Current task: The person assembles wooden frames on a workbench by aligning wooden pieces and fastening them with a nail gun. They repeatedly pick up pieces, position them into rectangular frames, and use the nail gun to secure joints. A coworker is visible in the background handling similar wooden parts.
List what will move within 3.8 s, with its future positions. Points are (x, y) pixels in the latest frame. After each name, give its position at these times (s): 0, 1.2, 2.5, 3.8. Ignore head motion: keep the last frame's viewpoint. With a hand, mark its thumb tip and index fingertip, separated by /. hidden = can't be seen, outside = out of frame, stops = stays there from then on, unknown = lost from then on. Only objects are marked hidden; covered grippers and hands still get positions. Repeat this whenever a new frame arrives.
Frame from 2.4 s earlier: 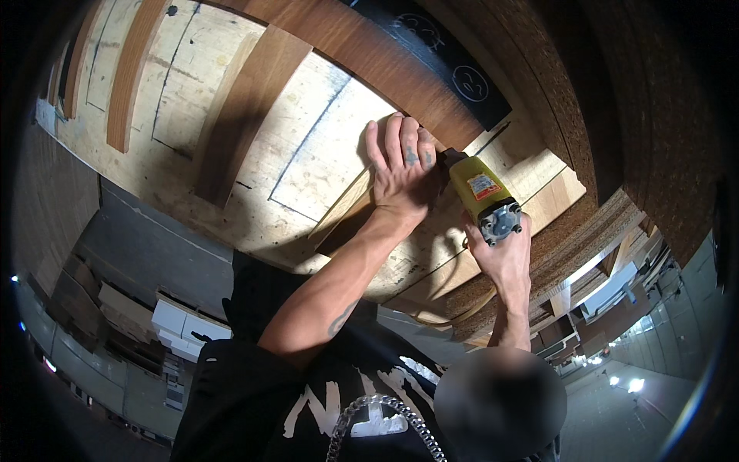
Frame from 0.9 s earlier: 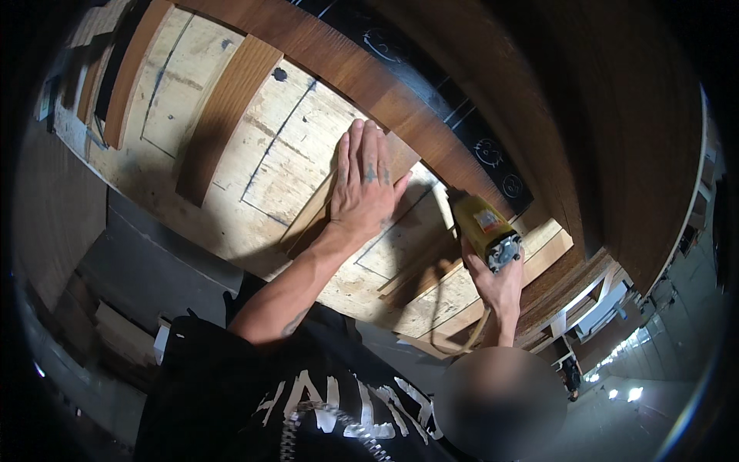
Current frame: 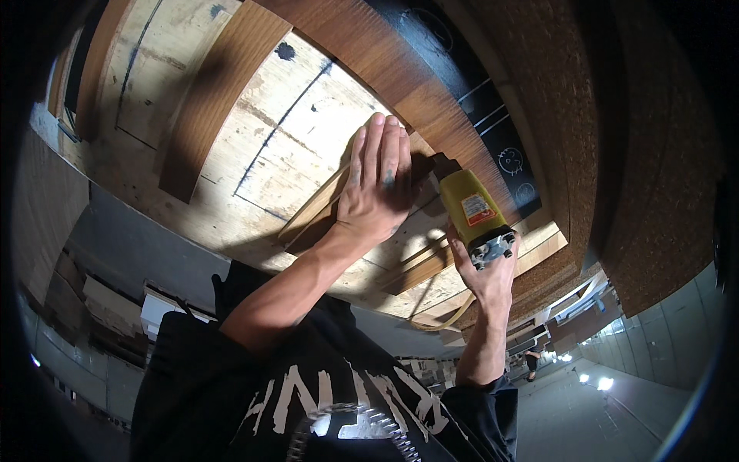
yellow pneumatic nail gun: (472, 210) (477, 185) (436, 90) (400, 71)
left hand: (419, 169)/(399, 131) (294, 76)/(247, 27) (291, 86)/(258, 36) (154, 17)/outside
right hand: (451, 241)/(469, 212) (446, 217)/(463, 201) (319, 96)/(342, 73) (315, 89)/(350, 84)

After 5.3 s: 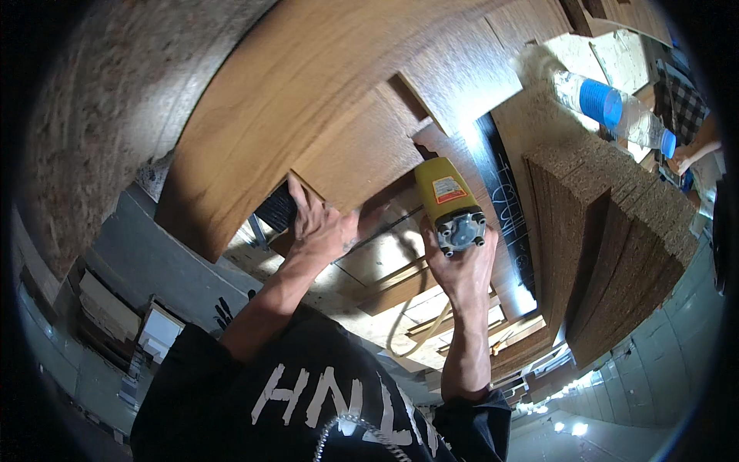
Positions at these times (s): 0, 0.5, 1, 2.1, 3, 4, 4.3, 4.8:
yellow pneumatic nail gun: (448, 202) (457, 256) (441, 355) (467, 357) stops
long brown wooden plank: hidden hidden hidden hidden (365, 306) (374, 285) (370, 287) (368, 288)
left hand: (375, 211)/(369, 166) (382, 198)/(377, 151) (346, 147)/(341, 110) (316, 321)/(300, 311) (323, 290)/(333, 264) (333, 248)/(320, 246) (330, 257)/(310, 245) (320, 264)/(308, 259)
right hand: (426, 242)/(445, 206) (430, 274)/(439, 263) (431, 361)/(434, 356) (551, 305)/(566, 304) (412, 355)/(429, 347) (421, 341)/(448, 344) stops

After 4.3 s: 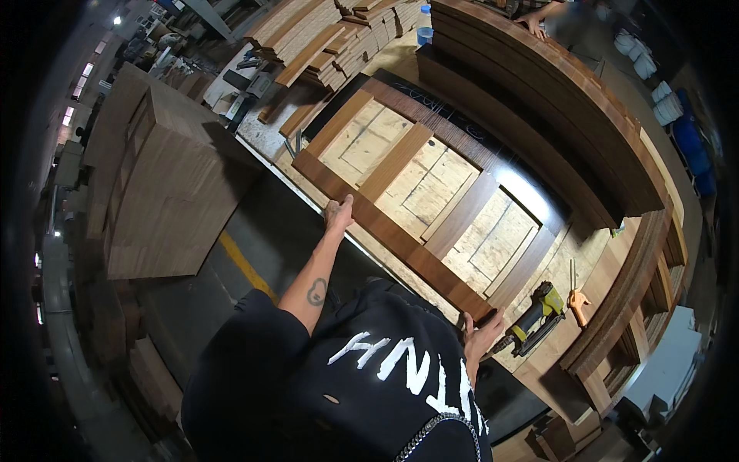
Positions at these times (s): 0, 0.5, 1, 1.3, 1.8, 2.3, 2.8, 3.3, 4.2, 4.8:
yellow pneumatic nail gun: (537, 318) (537, 318) (537, 318) (537, 318) (537, 318) (537, 318) (537, 318) (537, 318) (511, 335) (505, 332)
long brown wooden plank: (393, 238) (388, 244) (381, 240) (382, 238) (383, 236) (388, 234) (396, 238) (386, 240) (387, 252) (387, 252)
left hand: (350, 195)/(341, 206) (343, 200)/(338, 208) (359, 191)/(328, 202) (368, 199)/(346, 204) (370, 199)/(351, 206) (370, 202)/(337, 197) (463, 318)/(487, 296) (462, 317)/(484, 300) (465, 324)/(488, 305) (464, 324)/(487, 307)
right hand: (470, 314)/(504, 307) (469, 316)/(501, 308) (472, 313)/(494, 311) (476, 314)/(494, 310) (483, 316)/(494, 309) (486, 316)/(495, 309) (488, 316)/(497, 310) (484, 318)/(493, 309) (500, 349)/(506, 338) (499, 347)/(505, 339)

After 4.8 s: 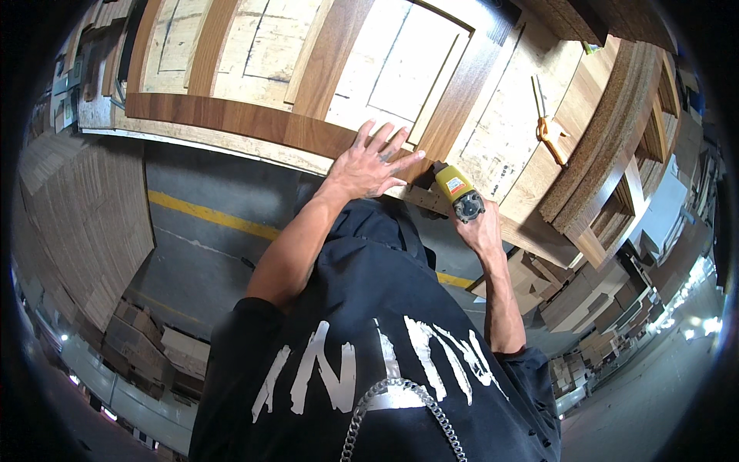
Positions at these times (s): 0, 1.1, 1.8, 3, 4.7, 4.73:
yellow pneumatic nail gun: (457, 189) (446, 185) (392, 158) (333, 147) (277, 134) (270, 129)
left hand: (400, 184)/(423, 156) (398, 182)/(422, 154) (316, 155)/(322, 107) (302, 152)/(311, 115) (206, 124)/(205, 87) (207, 126)/(207, 88)
right hand: (455, 209)/(459, 195) (447, 204)/(452, 191) (388, 178)/(398, 171) (348, 171)/(356, 154) (291, 157)/(303, 141) (284, 151)/(298, 138)

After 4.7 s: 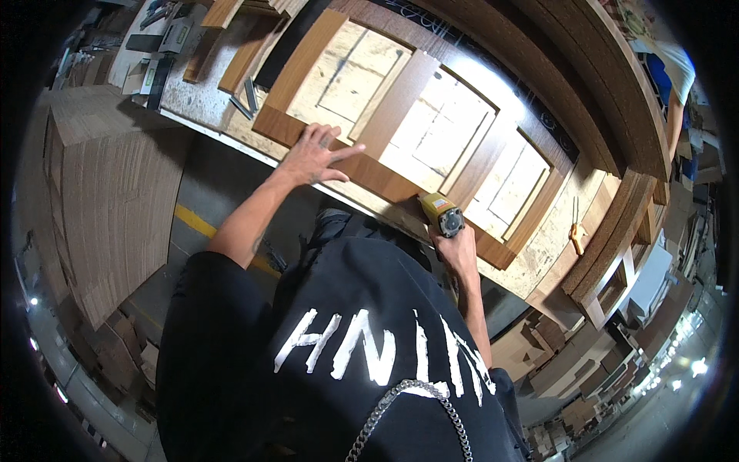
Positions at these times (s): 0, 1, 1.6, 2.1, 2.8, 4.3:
yellow pneumatic nail gun: (442, 214) (402, 194) (396, 191) (394, 182) (370, 202) (318, 127)
left hand: (345, 179)/(363, 146) (350, 185)/(370, 155) (352, 181)/(371, 154) (354, 182)/(371, 151) (286, 144)/(272, 94) (283, 143)/(280, 109)
right hand: (434, 229)/(440, 220) (393, 204)/(401, 193) (390, 204)/(402, 184) (376, 194)/(392, 180) (347, 211)/(361, 204) (294, 136)/(306, 127)

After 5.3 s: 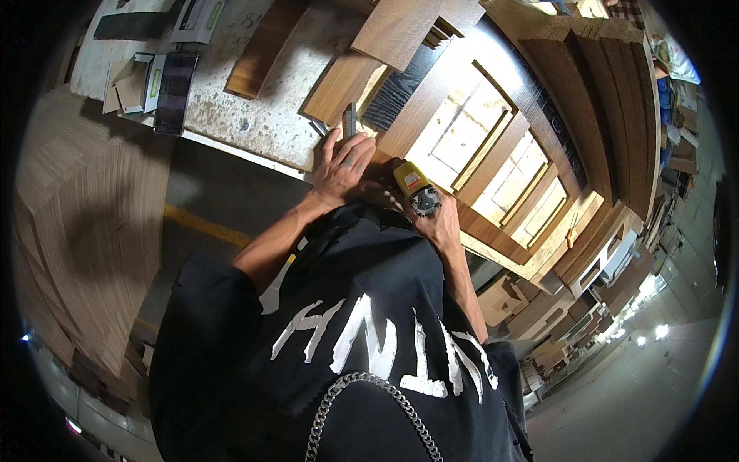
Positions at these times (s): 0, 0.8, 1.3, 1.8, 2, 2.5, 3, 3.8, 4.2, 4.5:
yellow pneumatic nail gun: (416, 187) (395, 181) (469, 235) (567, 280) (573, 286) stops
long brown wooden plank: (464, 219) (464, 219) (464, 219) (464, 219) (464, 219) (447, 204) (504, 260) (566, 172) (544, 144) (534, 129)
brown wooden frame with cross slats: (514, 179) (514, 179) (514, 179) (514, 179) (514, 179) (502, 170) (559, 224) (543, 207) (515, 198) (504, 186)
left hand: (377, 174)/(372, 144) (383, 186)/(376, 147) (377, 182)/(369, 141) (438, 163)/(423, 130) (456, 162)/(444, 130) (462, 133)/(449, 114) (527, 140)/(499, 122) (455, 147)/(494, 134) (415, 203)/(399, 192) (433, 202)/(404, 200)
right hand: (411, 208)/(416, 183) (406, 203)/(409, 169) (441, 225)/(446, 213) (532, 252)/(539, 251) (540, 244)/(547, 243) (544, 209)/(549, 206) (590, 267)/(589, 255) (569, 242)/(566, 229) (563, 236)/(557, 223) (539, 220)/(548, 217)

